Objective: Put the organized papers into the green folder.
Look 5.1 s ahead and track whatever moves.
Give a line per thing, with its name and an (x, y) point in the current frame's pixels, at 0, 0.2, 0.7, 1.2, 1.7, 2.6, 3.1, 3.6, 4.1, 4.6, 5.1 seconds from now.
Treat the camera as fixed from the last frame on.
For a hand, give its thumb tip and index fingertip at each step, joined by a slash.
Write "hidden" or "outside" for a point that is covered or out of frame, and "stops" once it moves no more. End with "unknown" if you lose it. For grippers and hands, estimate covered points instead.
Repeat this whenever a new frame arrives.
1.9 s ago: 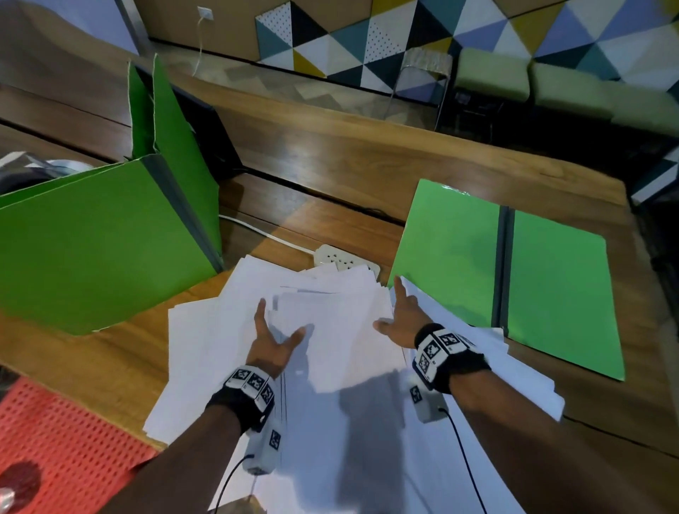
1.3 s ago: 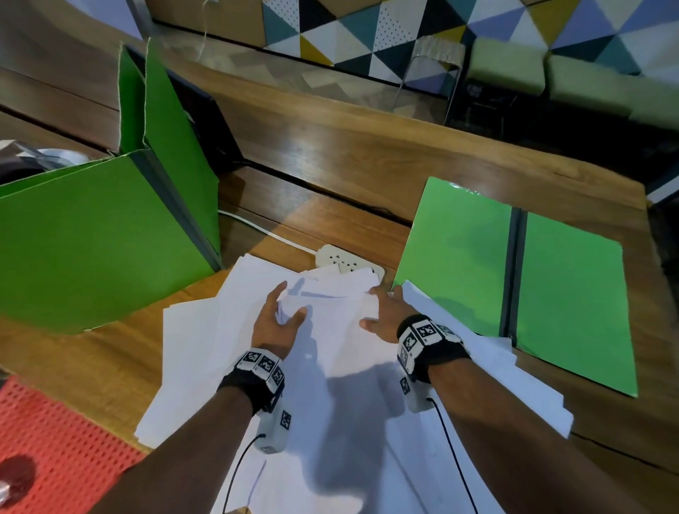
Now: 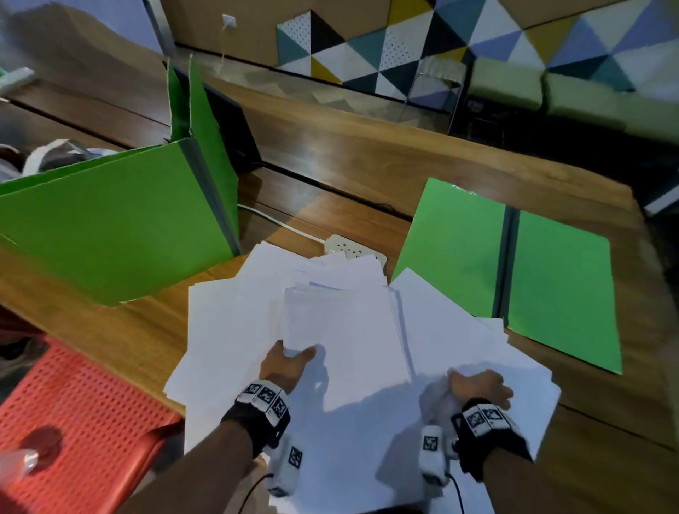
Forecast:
stack of white papers: (348, 392) (349, 397) (339, 401) (324, 399) (320, 400) (297, 395) (299, 397) (290, 394) (356, 396) (387, 401) (361, 404)
left hand: (319, 345)/(303, 351) (320, 366)/(306, 349) (300, 371)/(293, 355) (288, 363)/(273, 352) (289, 344)/(272, 345) (260, 365)/(240, 350) (260, 364)/(235, 346) (250, 364)/(227, 344) (314, 355)/(302, 335) (331, 353)/(305, 345) (342, 353)/(307, 326)
right hand: (450, 372)/(489, 382) (446, 370)/(475, 388) (433, 360)/(443, 358) (518, 269)/(528, 277) (345, 358)/(361, 326) (359, 358)/(384, 336) (366, 354)/(387, 339) (411, 341)/(420, 313) (533, 408)/(533, 369) (456, 391)/(471, 363) (404, 390)/(431, 352)

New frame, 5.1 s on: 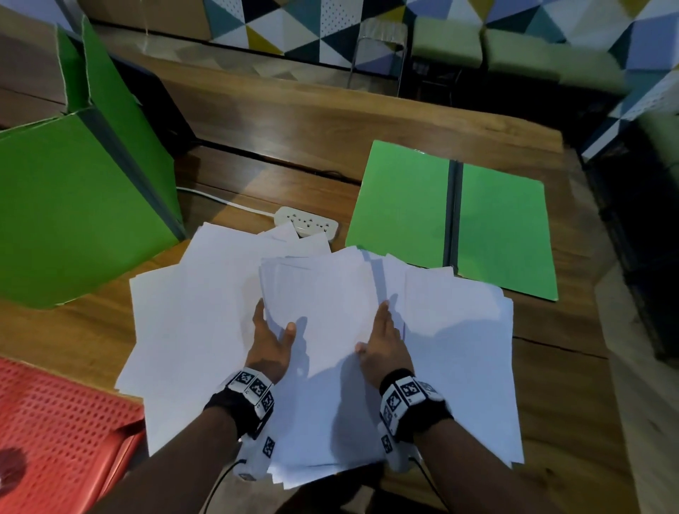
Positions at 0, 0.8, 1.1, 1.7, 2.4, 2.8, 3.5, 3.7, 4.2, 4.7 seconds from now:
stack of white papers: (324, 362) (325, 363) (326, 354) (327, 351) (305, 358) (279, 361) stops
left hand: (297, 317)/(262, 298) (292, 316)/(259, 290) (298, 280)/(274, 257) (297, 288)/(264, 269) (276, 327)/(261, 304) (247, 334)/(232, 318) stops
right hand: (364, 343)/(386, 304) (365, 305)/(379, 275) (345, 284)/(349, 250) (388, 272)/(401, 251) (449, 346)/(505, 356) (422, 339)/(471, 356) (416, 340)/(458, 339) (417, 338)/(456, 341) (424, 327)/(431, 319) (420, 335)/(466, 329)

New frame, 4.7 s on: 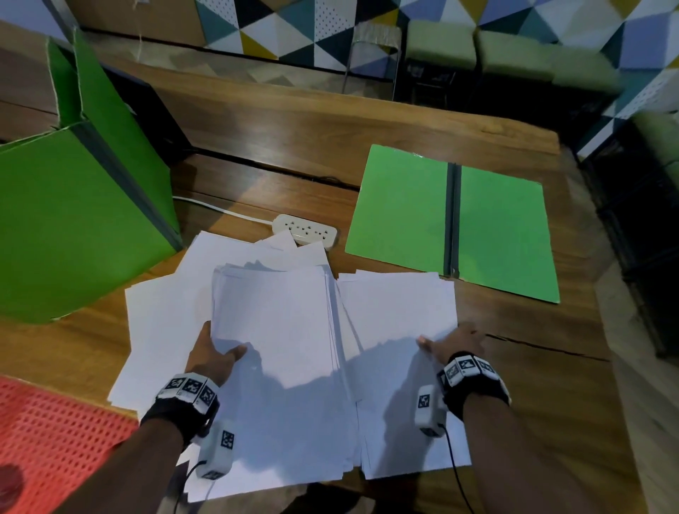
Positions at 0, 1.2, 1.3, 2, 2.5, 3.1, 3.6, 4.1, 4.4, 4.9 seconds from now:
stack of white papers: (279, 376) (279, 376) (308, 354) (285, 377) (355, 371) (440, 378) (434, 372) stops
left hand: (247, 348)/(227, 328) (241, 328)/(214, 328) (229, 323)/(213, 326) (248, 355)/(234, 335) (328, 348)/(312, 324) (262, 339)/(211, 333) (283, 327)/(266, 333) (175, 312)/(154, 312) (205, 323)/(152, 304) (207, 315)/(181, 299)
right hand: (422, 342)/(468, 335) (424, 261)/(432, 240) (380, 293)/(386, 277) (308, 336)/(333, 317) (390, 338)/(391, 338) (461, 354)/(478, 351) (457, 355)/(469, 349) stops

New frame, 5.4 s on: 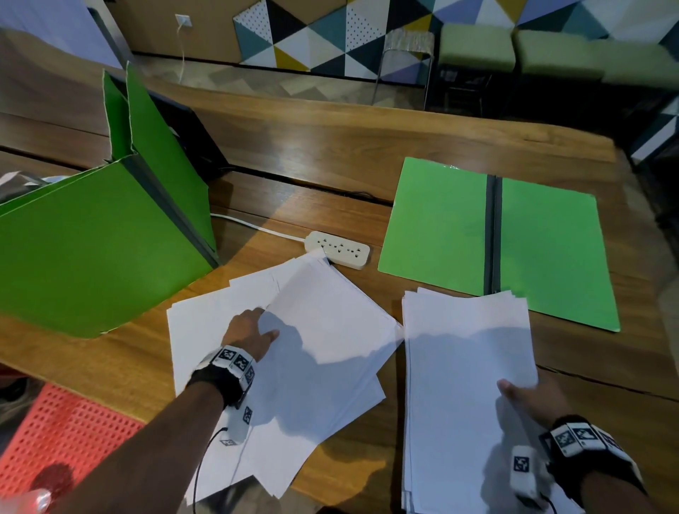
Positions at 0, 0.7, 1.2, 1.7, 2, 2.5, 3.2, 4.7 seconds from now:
left hand: (278, 331)/(261, 310) (307, 349)/(274, 321) (223, 360)/(218, 368) (239, 372)/(173, 387) (269, 342)/(217, 367) (298, 326)/(253, 337) (303, 324)/(248, 320) (319, 258)/(299, 237)
right hand: (501, 388)/(510, 380) (500, 387)/(508, 378) (501, 387)/(511, 383) (497, 386)/(509, 381) (498, 385)/(509, 380) (500, 386)/(509, 379) (500, 386)/(508, 375) (526, 373)/(531, 377)

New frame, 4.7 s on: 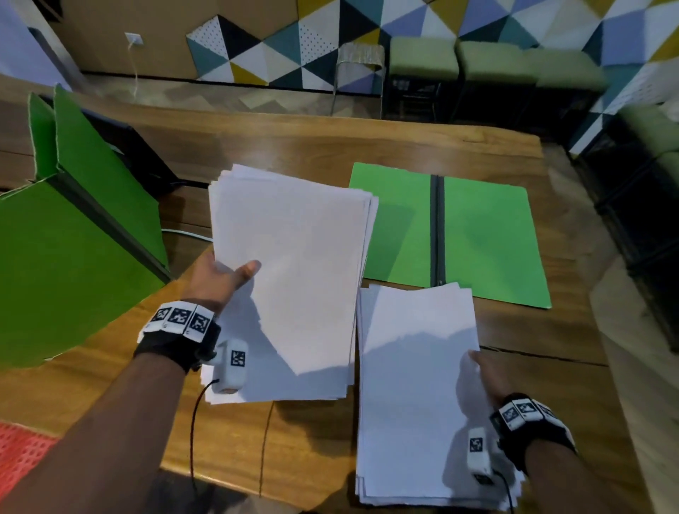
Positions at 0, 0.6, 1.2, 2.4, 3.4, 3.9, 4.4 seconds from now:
stack of white papers: (422, 387) (404, 387) (411, 387) (447, 292) (436, 293) (432, 289) (433, 282)
left hand: (260, 262)/(241, 244) (369, 355)/(335, 333) (391, 347)/(349, 334) (403, 292)/(392, 274) (393, 246)/(373, 235) (394, 242)/(382, 226) (393, 227)/(382, 222)
right hand: (469, 354)/(472, 357) (469, 358)/(466, 359) (447, 376)/(450, 349) (494, 293)/(504, 280) (506, 267)/(529, 253) (493, 259)/(517, 239) (513, 254)/(525, 243)

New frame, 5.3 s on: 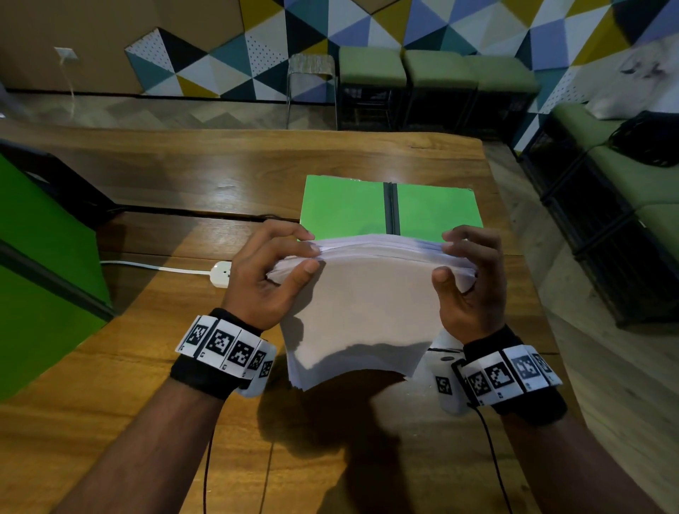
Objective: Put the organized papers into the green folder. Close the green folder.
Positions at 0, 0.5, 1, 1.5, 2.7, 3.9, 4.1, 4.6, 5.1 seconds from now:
stack of white papers: (366, 302) (357, 321) (365, 282) (345, 293) (340, 286) (439, 319) (467, 317) (504, 307) (497, 360)
green folder with dark spine: (392, 230) (392, 230) (392, 230) (392, 230) (392, 230) (392, 230) (392, 230) (397, 271) (389, 364)
left hand: (316, 253)/(314, 245) (330, 269)/(316, 265) (340, 256)/(310, 225) (300, 262)/(266, 224) (303, 303)/(285, 285) (408, 286)/(395, 292) (410, 271)/(405, 275) (399, 325)/(393, 306) (380, 441)/(377, 409)
right hand: (444, 256)/(447, 247) (412, 262)/(415, 257) (414, 234)/(448, 213) (384, 269)/(403, 247) (372, 281)/(384, 271) (475, 326)/(478, 317) (507, 322)/(507, 317) (550, 317)/(547, 307) (547, 368)/(534, 352)

